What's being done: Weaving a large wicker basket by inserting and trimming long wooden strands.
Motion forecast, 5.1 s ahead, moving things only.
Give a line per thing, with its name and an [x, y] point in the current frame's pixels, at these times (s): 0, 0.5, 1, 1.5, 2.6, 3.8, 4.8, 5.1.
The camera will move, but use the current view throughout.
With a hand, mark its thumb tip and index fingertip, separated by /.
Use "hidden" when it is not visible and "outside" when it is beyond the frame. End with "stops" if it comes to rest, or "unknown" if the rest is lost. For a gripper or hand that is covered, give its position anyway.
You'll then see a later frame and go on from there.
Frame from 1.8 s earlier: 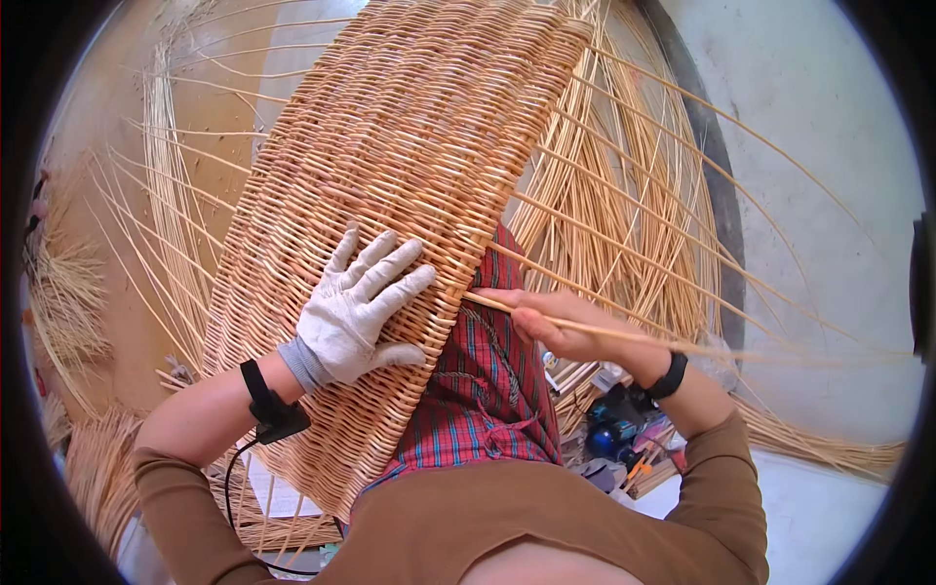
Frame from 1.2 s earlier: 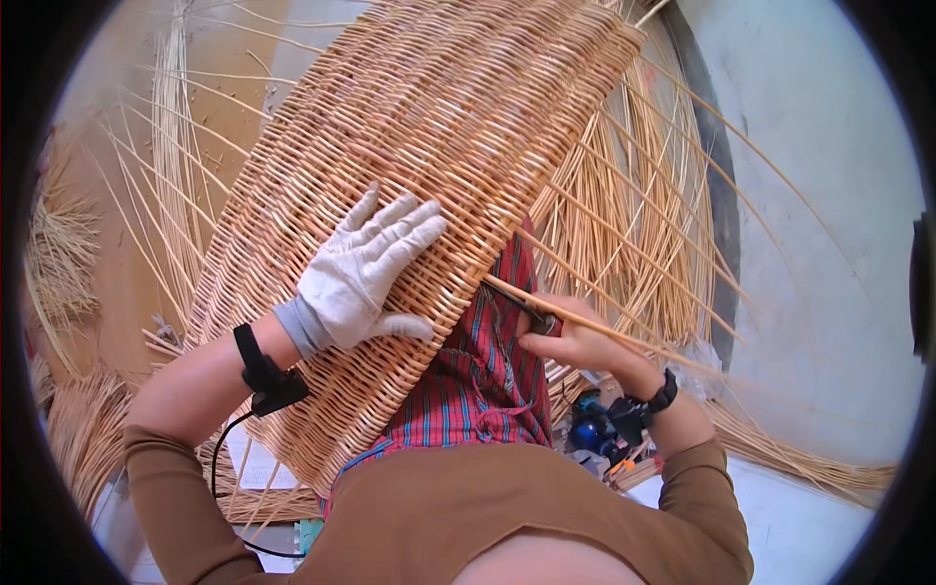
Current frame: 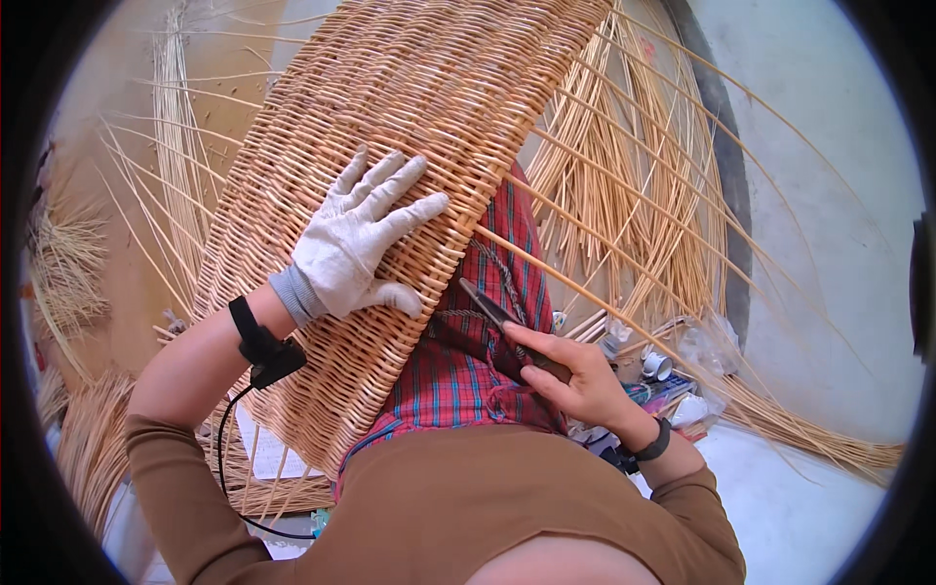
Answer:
large woven wicker panel: [392, 190] [392, 187] [407, 166] [392, 167] [428, 137] [395, 157] [388, 188] [384, 193]
metal awl with wooden handle: [515, 332] [517, 324] [510, 319] [494, 321] [490, 321] [496, 314] [524, 328] [526, 305]
long wicker rod: [629, 322] [619, 312] [639, 314] [638, 315] [631, 279] [639, 276] [632, 281] [641, 282]
long wicker rod: hidden hidden hidden hidden hidden [615, 355] [624, 360] [620, 318]
left hand: [419, 315]/[444, 196] [416, 320]/[438, 200] [410, 328]/[446, 212] [410, 323]/[437, 212] [403, 369]/[405, 244] [395, 360]/[395, 245] [417, 348]/[428, 252] [414, 344]/[424, 247]
right hand: [528, 377]/[512, 326] [538, 360]/[506, 324] [526, 347]/[500, 311] [505, 342]/[473, 307] [519, 246]/[518, 235] [573, 381]/[591, 357] [558, 308]/[516, 313] [544, 289]/[499, 282]

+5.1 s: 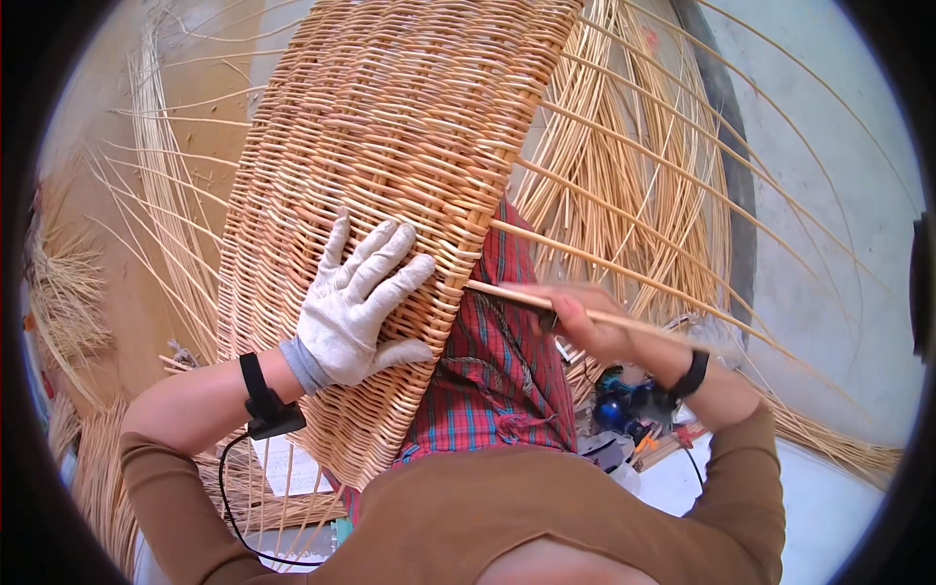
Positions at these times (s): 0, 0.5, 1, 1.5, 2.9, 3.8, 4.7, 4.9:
large woven wicker panel: [383, 205] [385, 212] [367, 229] [381, 227] hidden [380, 220] [380, 223] [395, 224]
metal awl with wooden handle: [538, 314] [546, 315] [553, 316] [600, 368] [518, 377] [510, 378] [491, 386] [489, 391]
long wicker rod: [658, 287] [675, 294] [658, 297] [658, 299] hidden [662, 287] [631, 289] [644, 295]
long wicker rod: [636, 325] [665, 352] [645, 345] [618, 368] hidden [647, 363] [598, 356] [608, 370]
left hand: [425, 358]/[429, 260] [429, 354]/[425, 245] [433, 359]/[411, 227] [436, 354]/[444, 255] unknown
right hand: [557, 298]/[510, 290] [533, 320]/[496, 289] [543, 348]/[542, 331] [616, 344]/[573, 312] [545, 414]/[511, 378] [526, 411]/[494, 381] [502, 428]/[445, 361] [501, 425]/[444, 359]

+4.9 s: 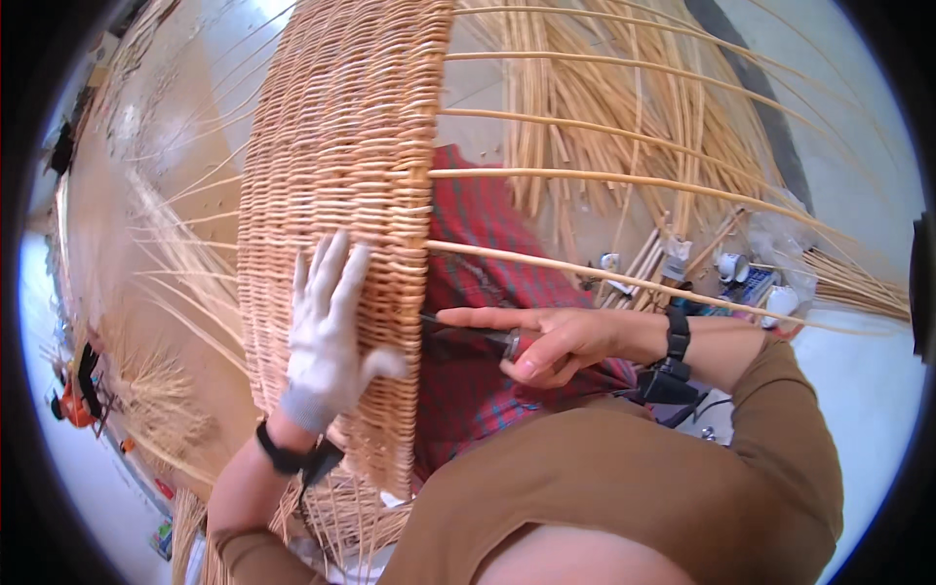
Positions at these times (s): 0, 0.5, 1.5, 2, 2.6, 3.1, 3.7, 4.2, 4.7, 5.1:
large woven wicker panel: [344, 205] [313, 163] [312, 142] [324, 198] [317, 198] [325, 199] [315, 214] [315, 235] [322, 238] [327, 235]
metal awl with wooden handle: [500, 341] [499, 243] [496, 252] [517, 237] [518, 240] [487, 223] [512, 213] [534, 235] [554, 241] [554, 316]
long wicker rod: [636, 178] [636, 23] [656, 63] [627, 45] [608, 43] [593, 45] [609, 41] [578, 66] [555, 89] [573, 50]
long wicker rod: [629, 279] [644, 144] [656, 160] [625, 137] [607, 141] [598, 140] [605, 138] [566, 169] [551, 188] [568, 151]
long wicker rod: hidden hidden [613, 200] [646, 288] [652, 215] [601, 184] [640, 214] [579, 231] [564, 269] [586, 224]
left hand: [416, 371]/[358, 249] [432, 345]/[369, 264] [414, 345]/[360, 292] [431, 339]/[390, 271] [436, 331]/[385, 242] [441, 337]/[390, 244] [434, 328]/[357, 233] [431, 334]/[340, 237] [424, 334]/[327, 241] [440, 349]/[366, 235]
right hand: [519, 375]/[449, 321] [516, 200]/[449, 214] [593, 221]/[585, 208] [538, 298]/[546, 290] [582, 226]/[593, 221] [493, 215]/[459, 220] [516, 240]/[515, 222] [533, 262]/[539, 245] [543, 259]/[560, 241] [585, 345]/[551, 301]

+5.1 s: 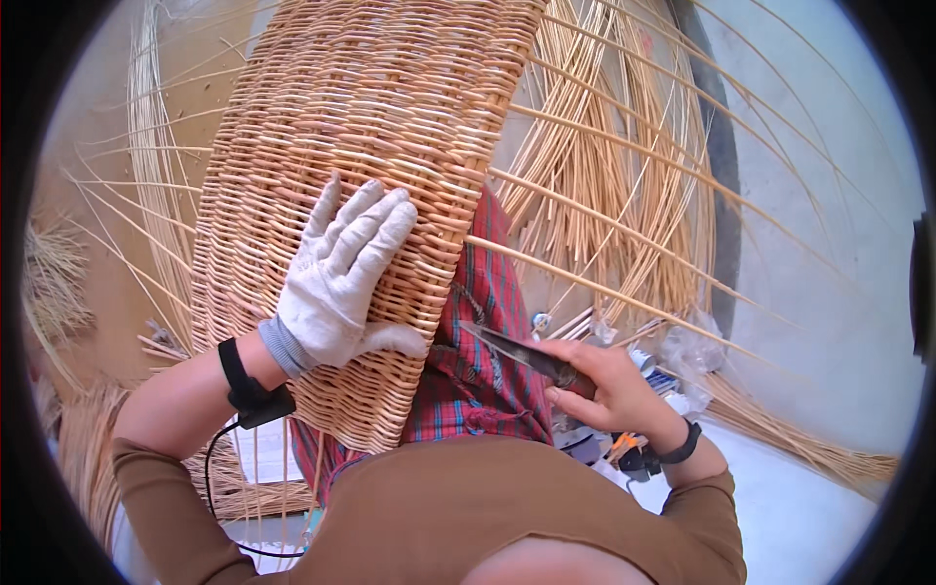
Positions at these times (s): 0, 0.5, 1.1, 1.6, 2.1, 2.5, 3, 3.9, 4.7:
large woven wicker panel: [358, 183] [360, 177] [362, 170] [361, 171] [388, 111] [359, 95] [385, 102] [356, 187] [357, 190]
metal awl with wooden handle: [534, 360] [521, 338] [506, 317] [502, 324] [484, 338] [460, 340] [474, 322] [529, 334] hidden
long wicker rod: [687, 170] [677, 165] [666, 159] [659, 161] [677, 181] [662, 164] [705, 165] [714, 179] [723, 185]
long wicker rod: [636, 235] [631, 235] [624, 234] [625, 236] [632, 252] [609, 251] [647, 239] [650, 234] [667, 245]
long wicker rod: [622, 297] [621, 288] [621, 279] [625, 280] [640, 290] [635, 287] [676, 267] [652, 271] [671, 281]
long wicker rod with kinked tip: hidden hidden hidden hidden hidden hidden hidden [630, 365] [656, 351]
right hand: [552, 393]/[538, 346] [541, 373]/[514, 333] [553, 332]/[507, 316] [523, 341]/[472, 306] [514, 347]/[454, 307] [485, 270]/[494, 245] [539, 277]/[540, 270] [542, 332]/[532, 318] [507, 331]/[477, 289]

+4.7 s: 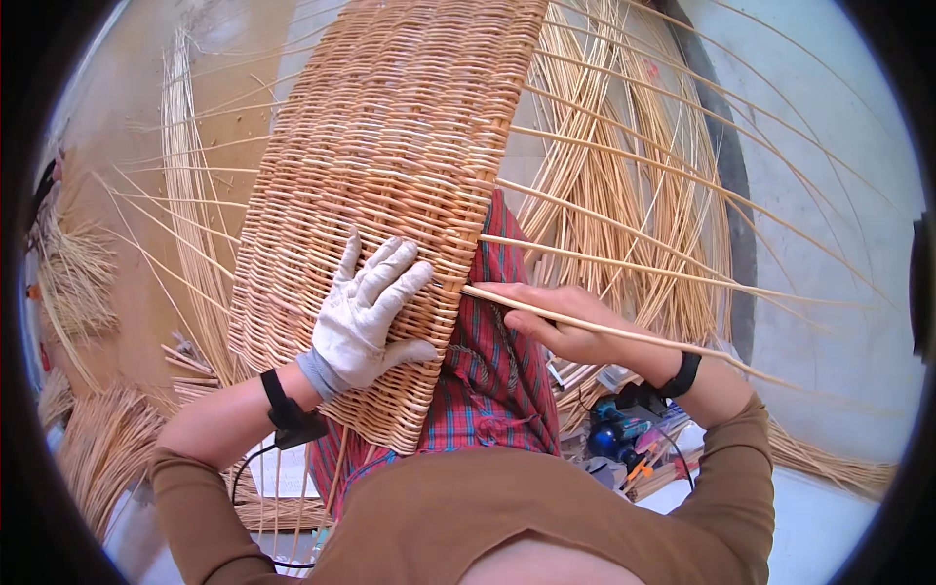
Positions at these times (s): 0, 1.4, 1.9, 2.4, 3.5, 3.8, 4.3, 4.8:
large woven wicker panel: [380, 205] [390, 164] [361, 141] [372, 144] [379, 152] [380, 155] [376, 180] [372, 208]
metal awl with wooden handle: hidden [489, 358] [489, 329] [497, 332] [574, 145] [584, 73] [596, 37] [516, 331]
long wicker rod: [695, 177] [694, 175] [674, 175] hidden [752, 202] [761, 208] [727, 188] [686, 168]
long wicker rod: [651, 240] [652, 234] [653, 242] [646, 261] [680, 253] [664, 244] [658, 238] [652, 232]
long wicker rod: [658, 272] [645, 258] [644, 263] hidden [658, 263] [630, 263] [636, 259] [643, 255]
long wicker rod with kinked tip: [651, 339] [629, 321] [642, 328] [630, 323] [628, 329] [630, 329] [627, 325] [623, 322]
left hand: [429, 358]/[424, 267] [428, 338]/[429, 268] [426, 330]/[415, 260] stops
right hand: [510, 325]/[483, 291] [511, 351]/[481, 378] [496, 353]/[476, 367] [503, 350]/[482, 366] [587, 188]/[577, 149] [589, 101]/[584, 78] [590, 50]/[594, 33] [541, 379]/[524, 324]

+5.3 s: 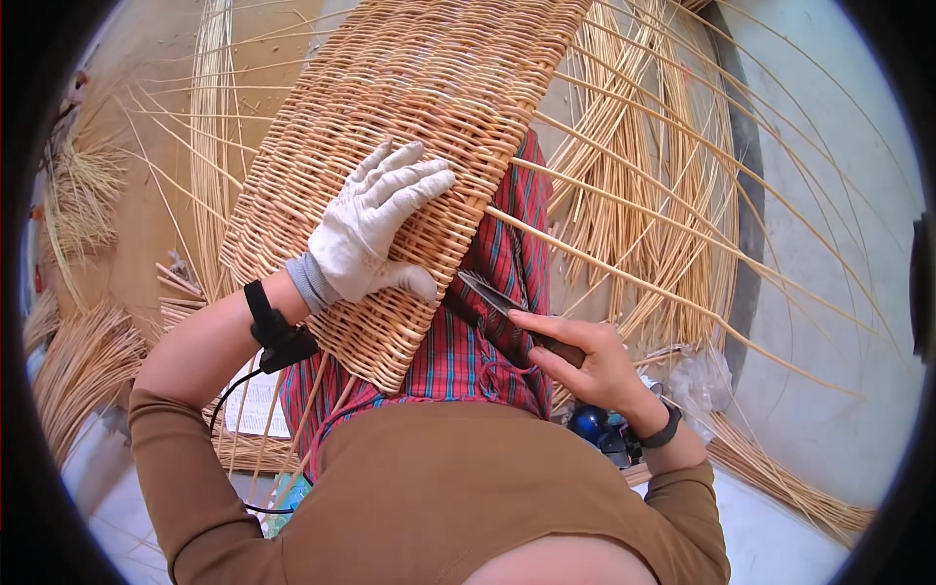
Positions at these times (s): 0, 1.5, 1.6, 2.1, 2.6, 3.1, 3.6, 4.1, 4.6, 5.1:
large woven wicker panel: [402, 154] [414, 139] [417, 132] [425, 134] [434, 89] [409, 47] [380, 48] [381, 43] [385, 43] [398, 47]
metal awl with wooden handle: [524, 322] [498, 310] [504, 307] [504, 332] [515, 311] [472, 292] [463, 306] [471, 316] [462, 308] [477, 309]
long wicker rod: [709, 146] [684, 113] [691, 117] [693, 155] [675, 110] [662, 81] [618, 81] [647, 107] [659, 97] [673, 95]
long wicker rod: [687, 209] [661, 185] [664, 185] [649, 205] [664, 187] [650, 166] [612, 173] [622, 198] [630, 180] [644, 179]
long wicker rod: [680, 228] [666, 236] [662, 230] [655, 247] [658, 209] [658, 188] [627, 206] [636, 236] [638, 207] [648, 210]
long wicker rod with kinked tip: [658, 290] [624, 299] [623, 297] [612, 307] [633, 290] [642, 277] [622, 294] [626, 319] [616, 295] [625, 297]
left hand: [432, 299]/[451, 174] [427, 316]/[449, 206] [434, 312]/[454, 201] [423, 312]/[453, 194] [382, 370]/[394, 257] [383, 340]/[392, 258] [384, 351]/[387, 267] [389, 347]/[394, 275] [383, 346]/[385, 274] [383, 343]/[392, 270]
right hand: [537, 355]/[519, 314] [520, 341]/[485, 306] [519, 333]/[481, 296] [516, 364]/[457, 311] [531, 335]/[463, 274] [508, 254]/[507, 254] [526, 200]/[527, 200] [539, 201]/[534, 207] [536, 191]/[544, 194] [537, 194]/[543, 194]

